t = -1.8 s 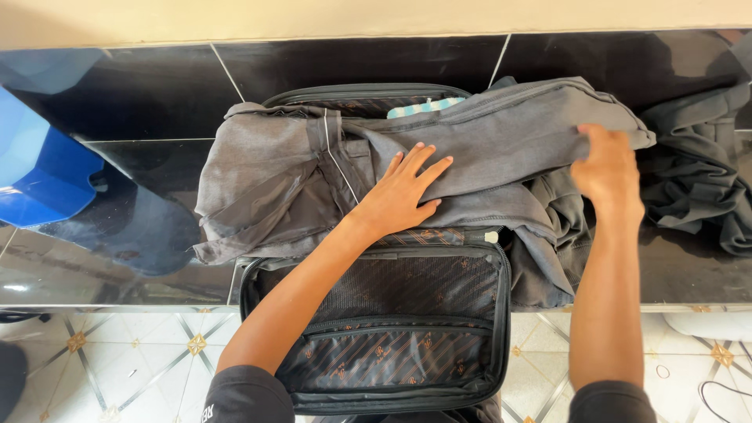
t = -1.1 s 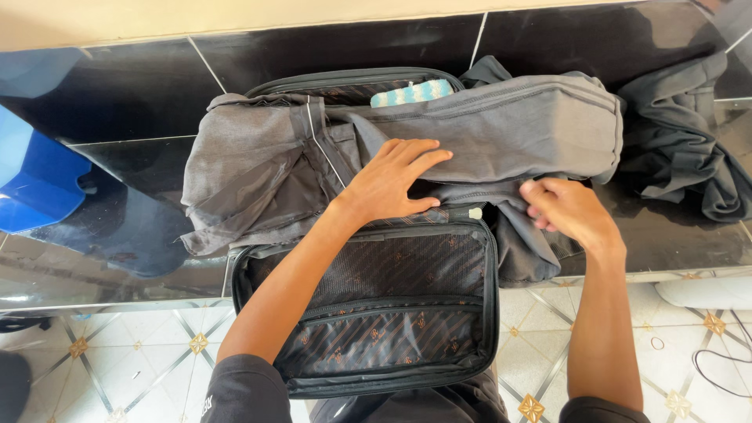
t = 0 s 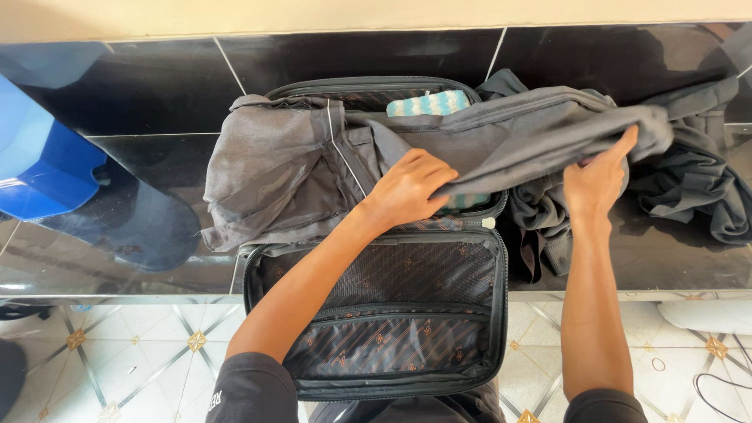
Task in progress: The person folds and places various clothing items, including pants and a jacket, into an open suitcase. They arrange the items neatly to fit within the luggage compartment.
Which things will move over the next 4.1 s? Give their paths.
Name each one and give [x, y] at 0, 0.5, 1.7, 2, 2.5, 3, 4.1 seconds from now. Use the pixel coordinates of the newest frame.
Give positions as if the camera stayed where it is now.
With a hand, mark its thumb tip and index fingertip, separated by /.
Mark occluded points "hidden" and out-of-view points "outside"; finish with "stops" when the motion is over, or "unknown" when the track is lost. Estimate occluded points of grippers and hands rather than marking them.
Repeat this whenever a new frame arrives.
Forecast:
gray jeans: [394, 153] [397, 150] [405, 162] [406, 163] [407, 160] [412, 147] [398, 160]
left hand: [446, 196]/[452, 174] [446, 204]/[455, 184] [318, 137]/[322, 133] [242, 158]/[209, 168] [264, 129]/[269, 123] [349, 91]/[356, 86] [346, 122]/[309, 87]
right hand: [569, 169]/[619, 133] [618, 153]/[618, 150] [439, 148]/[454, 120] [349, 149]/[358, 114] [326, 143]/[332, 128] [421, 103]/[382, 106] [390, 131]/[395, 117]

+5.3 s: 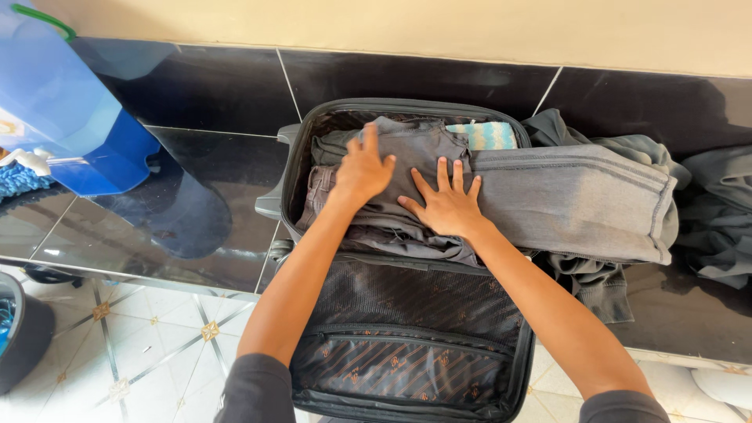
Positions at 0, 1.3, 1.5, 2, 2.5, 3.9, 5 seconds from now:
gray jeans: [441, 182] [378, 171] [416, 164] [454, 175] [455, 184] [371, 161] [459, 179]
left hand: [391, 161]/[366, 127] [358, 122]/[324, 86] [410, 117]/[401, 89] [454, 169]/[446, 134] [481, 203]/[446, 146] [357, 119]/[345, 109] [499, 254]/[500, 206]
right hand: [401, 201]/[415, 171] [393, 131]/[384, 138] [459, 114]/[400, 123] [463, 161]/[449, 161] [449, 145]/[445, 131] [386, 167]/[398, 140] [475, 132]/[479, 110]

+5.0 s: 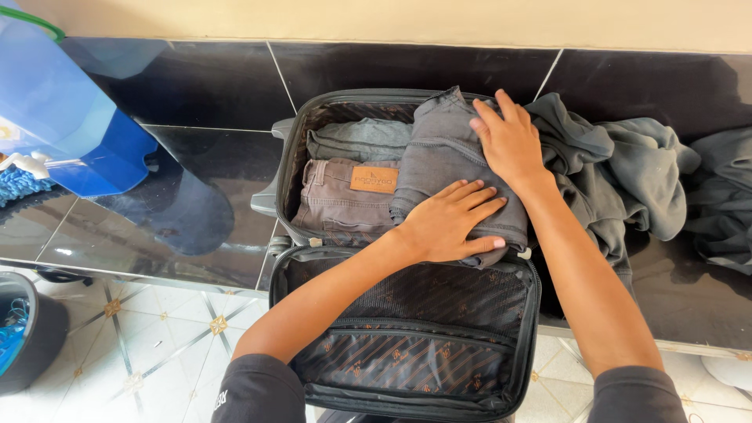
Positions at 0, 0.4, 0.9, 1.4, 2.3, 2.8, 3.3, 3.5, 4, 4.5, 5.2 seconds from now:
gray jeans: [458, 170] [460, 168] [465, 164] [465, 174] [469, 181] [461, 170] [409, 134] [383, 121] [375, 135] [382, 150] [382, 154]
left hand: [499, 246]/[500, 197] [481, 231]/[499, 210] [451, 224]/[477, 210] [438, 139]/[437, 123] [463, 157]/[452, 123] [423, 191]/[391, 160] [366, 108]/[356, 81] [349, 91]/[335, 56] [349, 104]/[328, 71] [377, 151]/[363, 123] [375, 148]/[376, 120]
right hand: [475, 122]/[479, 99] [482, 139]/[492, 129] [507, 114]/[510, 142] [520, 107]/[516, 125] [460, 134]/[467, 105] [455, 141]/[480, 104] [459, 123]/[474, 101] [435, 125]/[459, 100] [411, 134]/[436, 86] [394, 162]/[405, 119] [393, 158]/[396, 122]

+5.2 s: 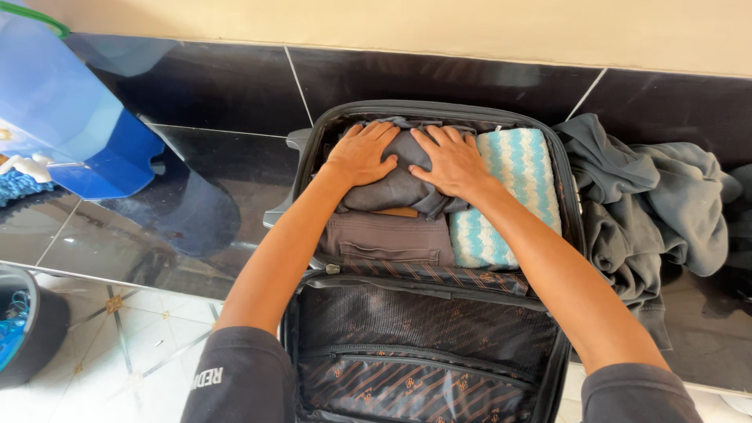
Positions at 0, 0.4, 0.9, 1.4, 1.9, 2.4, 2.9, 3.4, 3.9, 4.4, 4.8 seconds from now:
gray jeans: [399, 167] [399, 160] [403, 154] [402, 148] [391, 153] [393, 151] [397, 155] [399, 155] [401, 155] [401, 163] [394, 146]
left hand: [392, 160]/[394, 129] [379, 216]/[391, 152] [356, 179]/[392, 147] [354, 178]/[386, 143] [336, 197]/[368, 142] [336, 172]/[365, 138] [396, 147]/[386, 102] [398, 163]/[387, 112] [409, 151]/[388, 117] [412, 151]/[393, 129] [390, 167]/[381, 109]
right hand: [411, 172]/[416, 132] [418, 215]/[408, 158] [447, 203]/[414, 163] [443, 192]/[411, 151] [432, 206]/[410, 158] [438, 170]/[404, 155] [400, 194]/[406, 147] [396, 181]/[415, 125] [397, 169]/[418, 118] [397, 169]/[419, 128] [403, 171]/[418, 131]

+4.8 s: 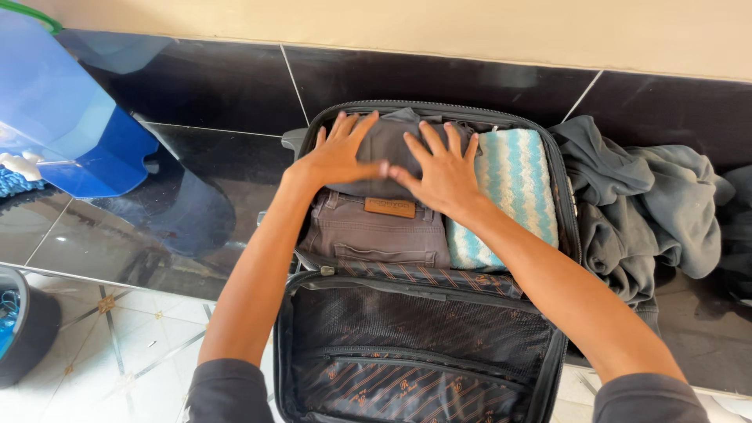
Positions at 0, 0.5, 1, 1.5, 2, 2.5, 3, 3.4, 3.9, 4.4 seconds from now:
gray jeans: [385, 150] [384, 160] [383, 159] [386, 160] [393, 162] [386, 159] [377, 163] [377, 162] [399, 156] [399, 156]
gray-green sweatshirt jacket: [635, 206] [635, 206] [635, 206] [635, 206] [635, 206] [635, 206] [635, 206] [635, 206] [635, 206] [654, 219]
left hand: [381, 172]/[372, 114] [352, 204]/[365, 136] [342, 172]/[367, 137] [402, 152]/[384, 107] [389, 155]/[382, 126] [377, 153]/[371, 125] [339, 130]/[326, 114] [344, 130]/[327, 111] [412, 156]/[398, 123] [646, 189]/[629, 146]
right hand: [395, 176]/[409, 136] [398, 207]/[396, 155] [428, 189]/[400, 162] [409, 182]/[412, 143] [408, 180]/[411, 148] [400, 179]/[403, 146] [416, 175]/[429, 136] [417, 177]/[431, 136] [496, 176]/[493, 148] [574, 210]/[617, 164]

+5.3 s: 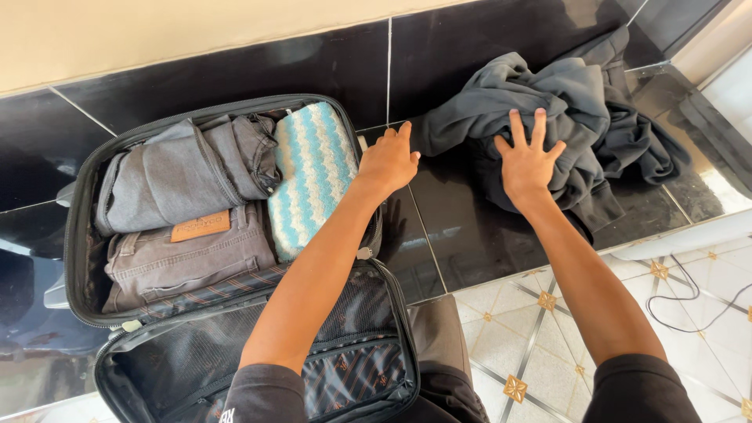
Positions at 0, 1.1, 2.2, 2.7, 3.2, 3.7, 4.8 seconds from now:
gray-green sweatshirt jacket: [535, 129] [583, 125] [523, 181] stops
dark charcoal trousers: [632, 127] [691, 130] [577, 149] [467, 114] [505, 103] [455, 186] [325, 212]
left hand: [415, 155]/[403, 123] [555, 178]/[559, 134] [533, 132]/[555, 119] [407, 99]/[419, 71] [388, 104]/[397, 100] [371, 106]/[370, 109] [165, 150]/[210, 112]
right hand: [513, 162]/[499, 140] [600, 126]/[614, 107] [489, 217]/[462, 197] [613, 130]/[568, 105] [422, 134]/[417, 116] [419, 169]/[398, 151] [362, 139]/[359, 126]

